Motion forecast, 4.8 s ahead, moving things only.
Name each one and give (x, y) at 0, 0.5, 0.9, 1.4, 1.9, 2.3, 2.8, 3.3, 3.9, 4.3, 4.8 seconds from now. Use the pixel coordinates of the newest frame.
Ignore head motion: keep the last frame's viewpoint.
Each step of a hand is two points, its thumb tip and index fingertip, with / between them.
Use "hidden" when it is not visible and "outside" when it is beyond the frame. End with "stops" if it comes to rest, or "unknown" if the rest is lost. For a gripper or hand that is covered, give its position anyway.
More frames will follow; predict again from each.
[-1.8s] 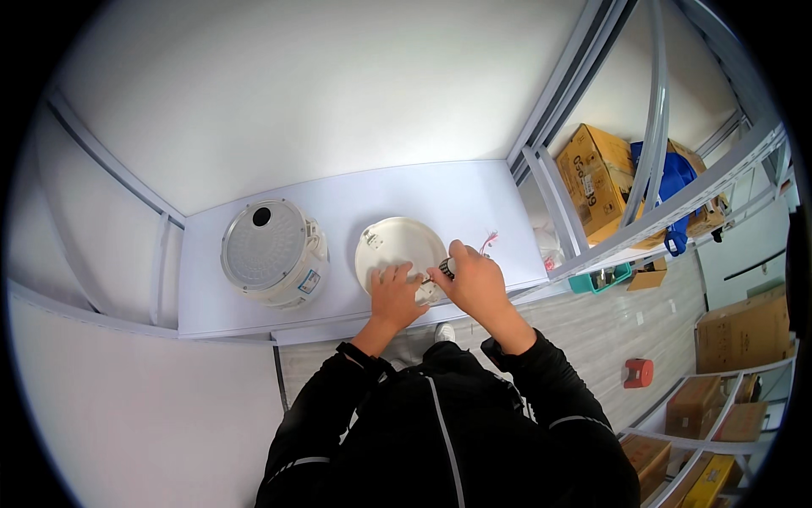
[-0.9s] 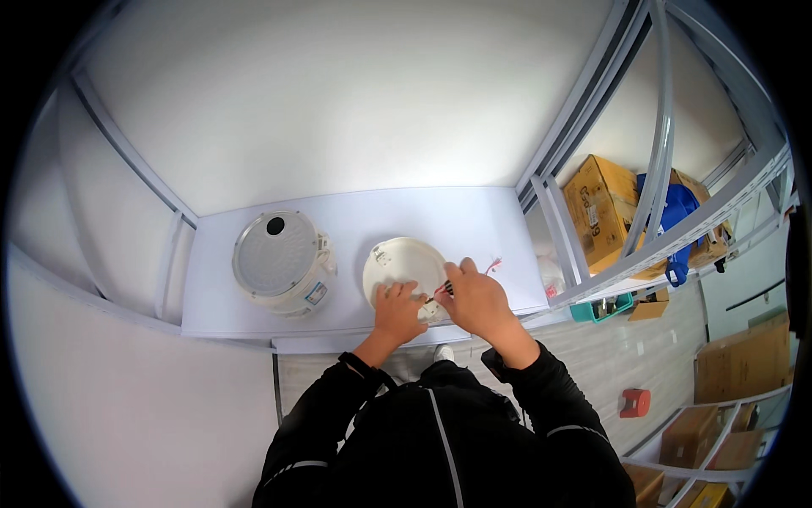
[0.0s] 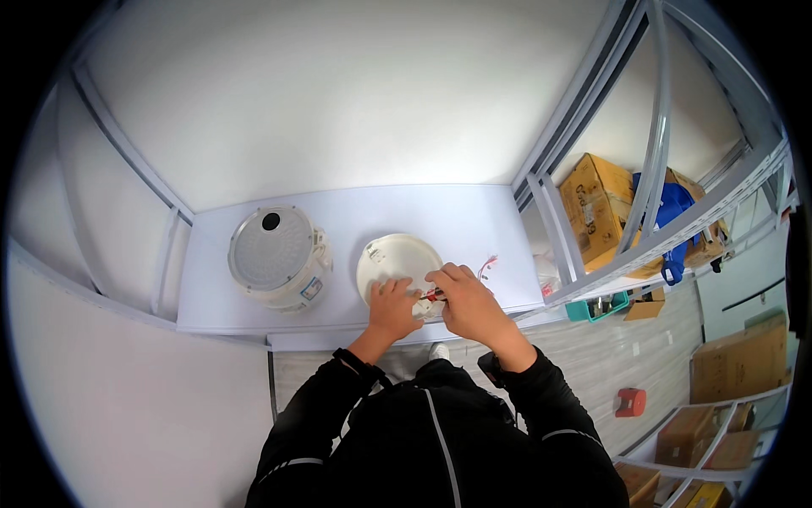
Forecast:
red and black screwdriver: (438, 295) (441, 295) (442, 295) (447, 297) (438, 286) (431, 286) (432, 283) (444, 277) (547, 265) (569, 275) (564, 280)
left hand: (418, 323)/(419, 296) (417, 323)/(418, 296) (417, 323)/(419, 296) (417, 323)/(420, 296) (423, 325)/(421, 297) (417, 308)/(415, 301) (420, 300)/(416, 292) (420, 297)/(416, 292) (467, 291)/(467, 290) (476, 283)/(473, 285) (461, 278)/(465, 272)
right hand: (436, 298)/(431, 277) (437, 297)/(436, 273) (440, 300)/(441, 276) (458, 295)/(455, 275) (428, 284)/(435, 259) (426, 289)/(427, 262) (429, 291)/(428, 265) (441, 285)/(448, 255) (545, 272)/(561, 247) (566, 282)/(578, 258) (562, 288)/(571, 264)

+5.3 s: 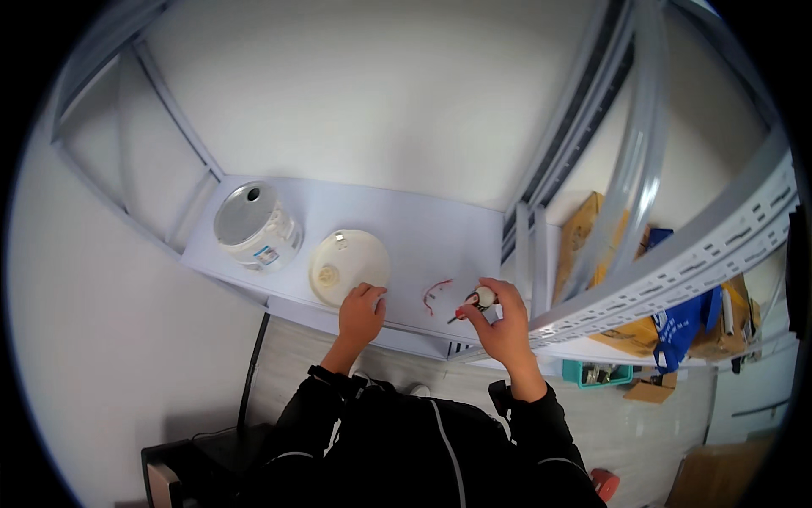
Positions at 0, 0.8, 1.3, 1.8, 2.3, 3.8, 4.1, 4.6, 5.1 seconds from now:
red and black screwdriver: (473, 302) (383, 295) (386, 297) (383, 295) (385, 293) (377, 287) (379, 291) (393, 290) (438, 291)
small round cream cap: hidden hidden hidden hidden (325, 270) (311, 261) (318, 273) (352, 280) (402, 290)
left hand: (380, 301)/(383, 292) (339, 290)/(348, 273) (343, 292)/(349, 272) (343, 294)/(344, 273) (342, 292)/(344, 272) (340, 282)/(338, 257) (343, 293)/(349, 271) (372, 269)/(386, 284) (415, 300)/(419, 292)
right hand: (466, 308)/(481, 280) (375, 300)/(382, 282) (371, 306)/(385, 293) (375, 301)/(384, 288) (380, 302)/(386, 288) (365, 293)/(376, 282) (366, 297)/(376, 284) (376, 291)/(387, 279) (424, 295)/(433, 285)

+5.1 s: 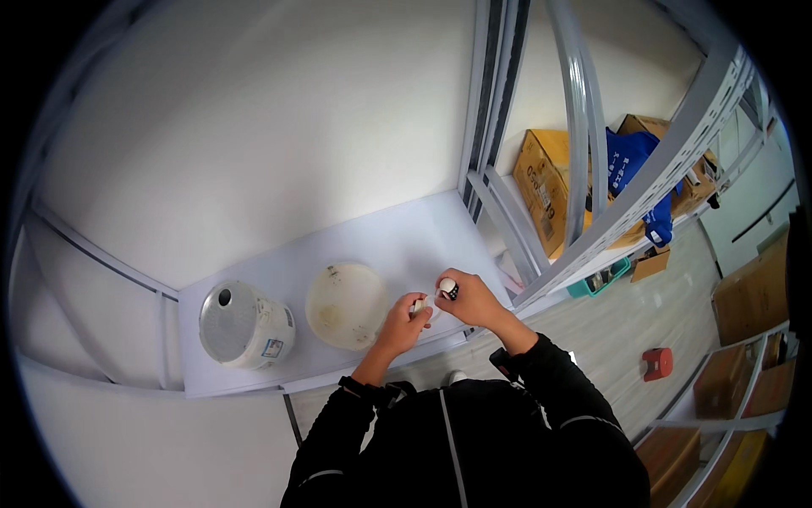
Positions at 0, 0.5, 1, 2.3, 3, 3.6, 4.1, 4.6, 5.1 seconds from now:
red and black screwdriver: (447, 290) (445, 293) (452, 289) (498, 282) (460, 276) (410, 289) (382, 310) (385, 308) (376, 311)
round white cooker lid: (348, 306) (348, 306) (348, 306) (348, 306) (344, 302) (329, 299) (317, 301) (321, 307) (329, 306)
small round cream cap: (419, 307) (424, 318) (442, 314) (421, 300) stops
curved white lid handle: hidden hidden hidden hidden hidden hidden (338, 295) (338, 306) (356, 292)
left hand: (429, 309)/(426, 299) (440, 321)/(423, 311) (453, 322)/(437, 303) (427, 306)/(408, 288) (379, 334)/(368, 312) (351, 333)/(343, 313) (324, 334)/(320, 321) (315, 333)/(315, 319) (340, 348)/(338, 340)
right hand: (437, 300)/(439, 287) (441, 303)/(442, 291) (442, 299)/(443, 287) (482, 292)/(485, 277) (452, 283)/(458, 236) (402, 297)/(415, 279) (389, 324)/(393, 311) (384, 321)/(393, 309) (350, 300)/(368, 278)

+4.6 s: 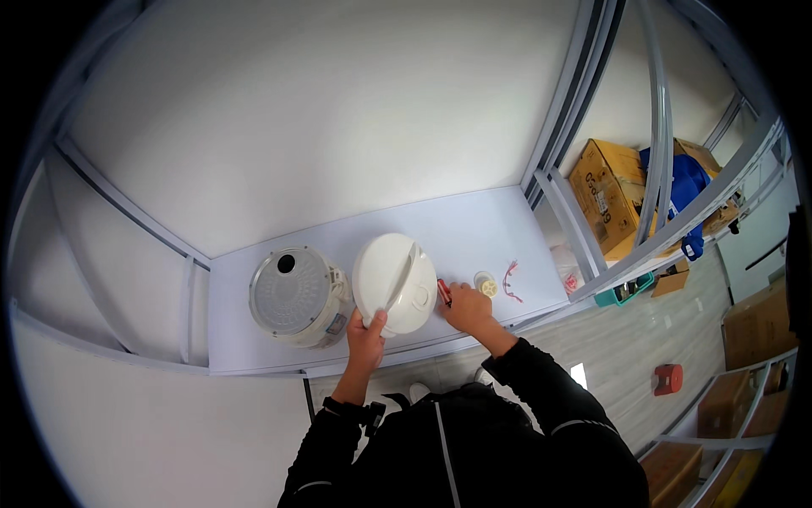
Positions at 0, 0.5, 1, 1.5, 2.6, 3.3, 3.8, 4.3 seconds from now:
round white cooker lid: (395, 283) (411, 281) (401, 290) (391, 283) (398, 289) (410, 278) (409, 278) (425, 282)
curved white lid handle: (407, 284) (432, 271) (421, 278) (418, 274) (426, 297) hidden hidden hidden
left hand: (380, 311)/(379, 297) (408, 329)/(405, 320) (405, 341)/(398, 321) (374, 315)/(372, 300) (389, 314)/(386, 311) (407, 335)/(395, 329) (422, 343)/(410, 344) (415, 345)/(411, 343)
right hand: (444, 306)/(454, 295) (429, 278)/(443, 259) (411, 286)/(423, 255) (408, 286)/(438, 243) (400, 352)/(408, 315) (399, 338)/(400, 311) (422, 333)/(428, 284) (448, 252)/(446, 231)

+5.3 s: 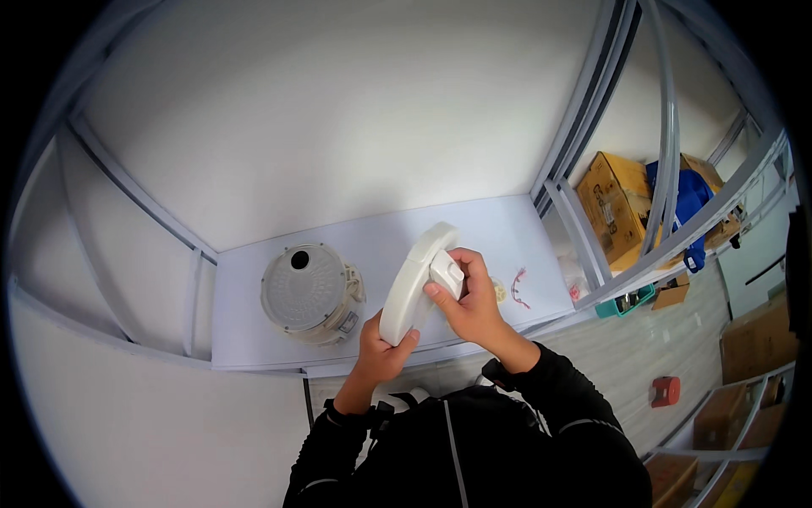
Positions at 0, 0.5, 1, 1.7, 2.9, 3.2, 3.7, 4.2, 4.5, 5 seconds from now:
red and black screwdriver: (455, 299) (455, 299) (455, 299) hidden hidden hidden (454, 294) (422, 300) (416, 306) (412, 312)
round white cooker lid: (415, 282) (403, 278) (415, 297) (429, 306) (445, 299) (469, 274) (507, 273) (478, 278) (444, 276) (440, 286)
curved white lid handle: (443, 279) (455, 283) (485, 289) (468, 283) (433, 290) (461, 268) (509, 265) (478, 272) (446, 271) (441, 282)
left hand: (415, 331)/(411, 313) (402, 318)/(399, 301) (409, 336)/(426, 310) (421, 341)/(438, 334) (422, 331)/(443, 323) (428, 303)/(398, 273) (468, 314)/(453, 294) (425, 319)/(419, 306) (423, 328)/(415, 312) (421, 337)/(415, 321)
right hand: (426, 286)/(441, 256) (441, 283)/(456, 254) (482, 257)/(489, 245) (469, 303)/(469, 284) (488, 292)/(495, 274) (514, 288)/(516, 268) (551, 288)/(553, 270) (517, 286)/(521, 270) (480, 288)/(486, 275) (470, 297)/(476, 284)

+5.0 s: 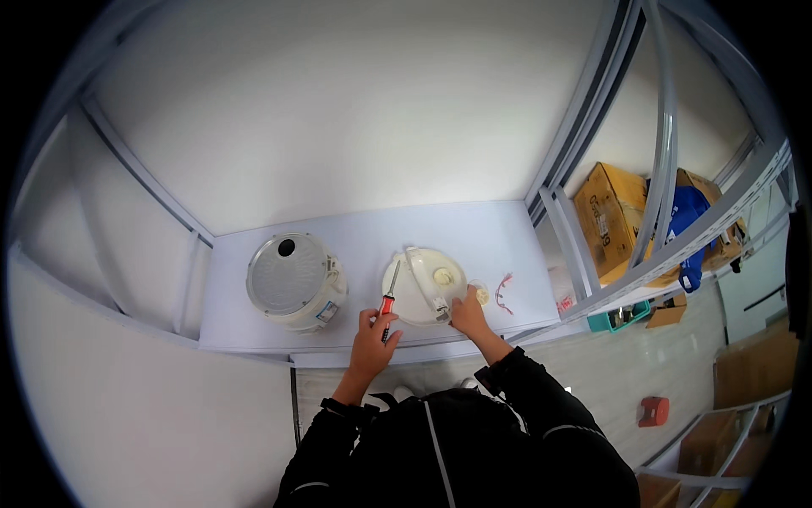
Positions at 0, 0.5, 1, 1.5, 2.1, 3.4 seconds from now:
red and black screwdriver: (387, 307) (400, 309) (393, 293) (411, 324) (425, 308) (319, 280)
curved white lid handle: (425, 282) (420, 282) (399, 287) stops
left hand: (399, 334)/(394, 317) (406, 338)/(404, 320) (401, 328)/(401, 304) (417, 363)/(400, 305) (328, 326)/(319, 314) (319, 311)/(315, 306)
right hand: (454, 299)/(461, 287) (448, 308)/(460, 292) (424, 318)/(423, 271) (417, 332)/(401, 297) (400, 325)/(417, 292) (299, 292)/(333, 246)

